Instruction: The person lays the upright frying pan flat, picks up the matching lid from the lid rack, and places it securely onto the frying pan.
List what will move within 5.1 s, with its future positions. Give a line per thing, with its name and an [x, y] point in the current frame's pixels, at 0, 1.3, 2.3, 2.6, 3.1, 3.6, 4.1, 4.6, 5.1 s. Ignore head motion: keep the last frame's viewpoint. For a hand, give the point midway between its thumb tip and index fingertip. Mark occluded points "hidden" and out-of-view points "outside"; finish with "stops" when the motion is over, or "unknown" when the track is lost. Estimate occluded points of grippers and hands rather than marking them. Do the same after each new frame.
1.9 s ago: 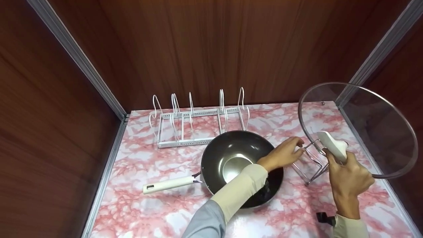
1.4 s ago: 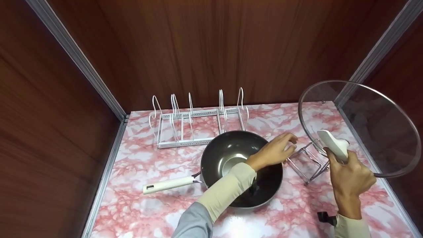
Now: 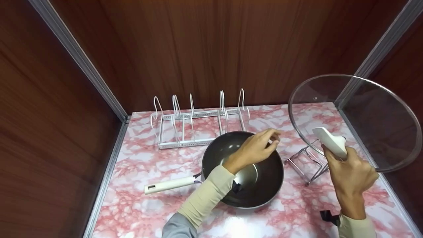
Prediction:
glass lid with white handle: [354, 124] [339, 122] [331, 124] [326, 125] [321, 127] [318, 128] [309, 131] [302, 133] [295, 136]
left hand: [283, 136] [249, 135] [226, 139] [219, 142] [200, 149] [191, 160] [188, 167] [189, 175] [188, 182]
right hand: [339, 145] [331, 147] [327, 148] [324, 148] [323, 149] [320, 151] [315, 152] [309, 153] [304, 154]

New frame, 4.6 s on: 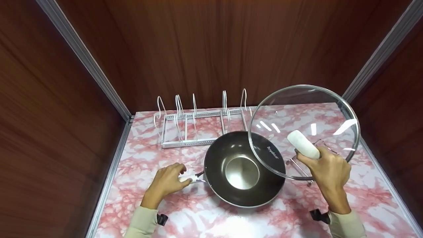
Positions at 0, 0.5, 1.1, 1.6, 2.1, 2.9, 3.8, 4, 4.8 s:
glass lid with white handle: [304, 133] [297, 136] [288, 140] [285, 141] [280, 146] [272, 151] [265, 154] [263, 155] [257, 159]
left hand: [191, 174] [190, 181] [187, 183] stops
right hand: [311, 153] [306, 154] [301, 155] [297, 156] [294, 158] [286, 159] [281, 160] [279, 160] [274, 163]

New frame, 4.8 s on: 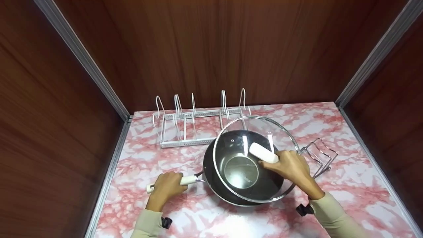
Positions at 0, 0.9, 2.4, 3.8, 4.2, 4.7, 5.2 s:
glass lid with white handle: [256, 159] [250, 162] [244, 166] stops
right hand: [273, 162] [265, 163] [257, 166] stops

